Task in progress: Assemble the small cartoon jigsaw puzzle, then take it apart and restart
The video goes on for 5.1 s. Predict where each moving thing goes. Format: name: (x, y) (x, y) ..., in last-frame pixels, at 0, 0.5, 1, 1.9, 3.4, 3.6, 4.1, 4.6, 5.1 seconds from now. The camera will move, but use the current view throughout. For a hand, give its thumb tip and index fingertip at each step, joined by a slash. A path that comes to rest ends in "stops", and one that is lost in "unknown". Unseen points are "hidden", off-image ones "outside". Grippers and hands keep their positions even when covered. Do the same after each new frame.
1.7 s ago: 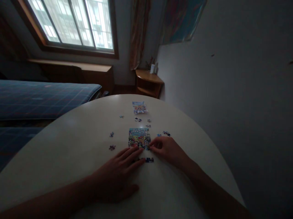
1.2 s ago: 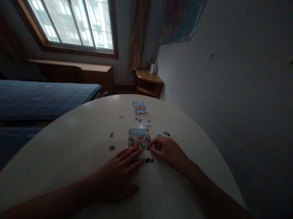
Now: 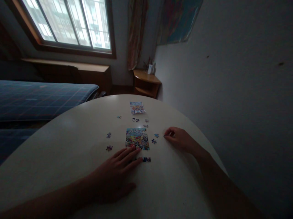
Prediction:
pale multicolored puzzle piece: (146, 126) (146, 126) (146, 125) (162, 136) (146, 152) stops
right hand: (166, 136)/(165, 135) (166, 129)/(166, 129) (151, 132)/(147, 125) (166, 138)/(162, 135) (149, 152)/(147, 153) (149, 151)/(147, 153) (151, 152)/(150, 151) stops

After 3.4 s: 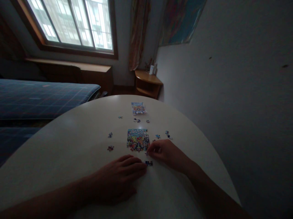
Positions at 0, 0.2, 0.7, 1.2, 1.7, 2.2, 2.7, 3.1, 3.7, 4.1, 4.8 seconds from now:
light patterned puzzle piece: (148, 121) (148, 121) (148, 121) (148, 121) (148, 121) (148, 121) (148, 121) (148, 122) (146, 124) (135, 147) (130, 150)
left hand: (134, 190)/(149, 174) (133, 191)/(149, 173) (132, 192)/(146, 165) (132, 192)/(146, 165) (132, 192)/(146, 165) (132, 192)/(145, 166) (132, 191)/(146, 164) (132, 190)/(146, 165) (133, 188)/(146, 164) (129, 154)/(133, 146) (124, 147)/(130, 145)
right hand: (150, 154)/(148, 155) (150, 153)/(148, 154) (152, 154)/(151, 152) (151, 154)/(151, 153) (151, 153)/(151, 153) (150, 153)/(148, 156) (157, 140)/(155, 140) (150, 123)/(151, 121) (148, 125)/(147, 123) (139, 148)/(137, 148) (136, 162)/(133, 157)

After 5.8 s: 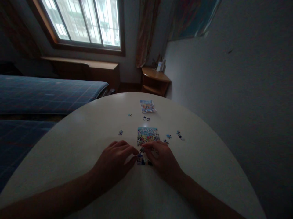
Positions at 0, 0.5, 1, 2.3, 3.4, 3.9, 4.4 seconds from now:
blue and purple puzzle piece: (121, 132) (121, 132) (121, 132) (120, 133) (123, 136) (138, 150) (139, 152)
left hand: (135, 156)/(137, 157) (137, 177)/(142, 172) (138, 179)/(141, 177) (120, 137)/(122, 131) (121, 135)/(122, 135) (134, 148)/(136, 151) (136, 148)/(138, 150)
right hand: (145, 150)/(141, 147) (141, 150)/(138, 148) (143, 147)/(138, 145) (144, 152)/(141, 149) (147, 155)/(142, 148) (145, 161)/(144, 153) (143, 162)/(140, 153)

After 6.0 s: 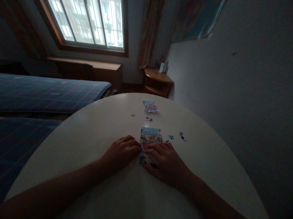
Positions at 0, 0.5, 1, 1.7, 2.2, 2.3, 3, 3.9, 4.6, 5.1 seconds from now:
light blue-green puzzle piece: (133, 115) (133, 115) (133, 115) (133, 115) (133, 116) (133, 116) (156, 142) (161, 148) (163, 133) (160, 131)
left hand: (141, 151)/(141, 152) (138, 155)/(142, 154) (139, 154)/(142, 154) (127, 134)/(129, 131) (132, 116)/(132, 114) (131, 115)/(131, 116) (153, 143)/(150, 142) (164, 185)/(165, 182) (161, 181)/(168, 164) (159, 179)/(166, 161)
right hand: (145, 166)/(144, 153) (144, 164)/(144, 157) (143, 161)/(142, 154) (143, 163)/(141, 155) (155, 150)/(154, 146) (157, 147)/(156, 144) (158, 145)/(155, 141) (163, 149)/(159, 148) (166, 136)/(162, 134) (162, 132)/(159, 132)

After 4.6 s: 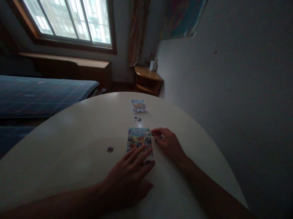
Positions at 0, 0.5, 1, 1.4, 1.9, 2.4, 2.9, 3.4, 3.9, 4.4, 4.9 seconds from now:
dark blue patterned puzzle piece: (157, 141) (157, 141) (157, 141) (157, 141) (157, 141) (157, 142) (157, 148) (149, 151) (149, 147) (144, 152) (144, 153)
left hand: (150, 183)/(156, 164) (148, 181)/(154, 161) (147, 180)/(154, 161) (146, 181)/(155, 162) (145, 179)/(154, 159) (143, 177)/(152, 159) (142, 171)/(151, 159) (133, 156)/(140, 143) (136, 158)/(143, 143) stops
right hand: (155, 134)/(150, 133) (151, 131)/(148, 131) (150, 137)/(146, 132) (150, 139)/(146, 132) (160, 134)/(154, 131) (157, 145)/(156, 141) (158, 151)/(156, 147) (149, 153)/(147, 153) (152, 145)/(150, 142) (146, 149)/(142, 148) (145, 151)/(143, 151)

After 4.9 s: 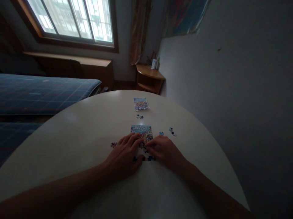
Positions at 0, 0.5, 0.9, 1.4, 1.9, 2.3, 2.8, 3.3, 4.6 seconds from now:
dark blue patterned puzzle piece: (146, 149) (146, 148) (146, 148) (146, 148) (145, 149) (144, 147) (145, 147) (144, 146) (140, 152)
left hand: (139, 154)/(146, 140) (139, 155)/(145, 140) (139, 155)/(145, 140) (140, 155)/(145, 140) (140, 155)/(145, 140) (140, 155)/(145, 141) (140, 152)/(145, 141) (142, 144)/(142, 149) (138, 146)/(139, 148)
right hand: (147, 148)/(145, 148) (149, 146)/(147, 145) (146, 152)/(145, 149) (146, 152)/(147, 148) (146, 152)/(146, 149) (146, 152)/(142, 146) (144, 151)/(147, 145) (143, 150)/(144, 145) (143, 154)/(143, 150)

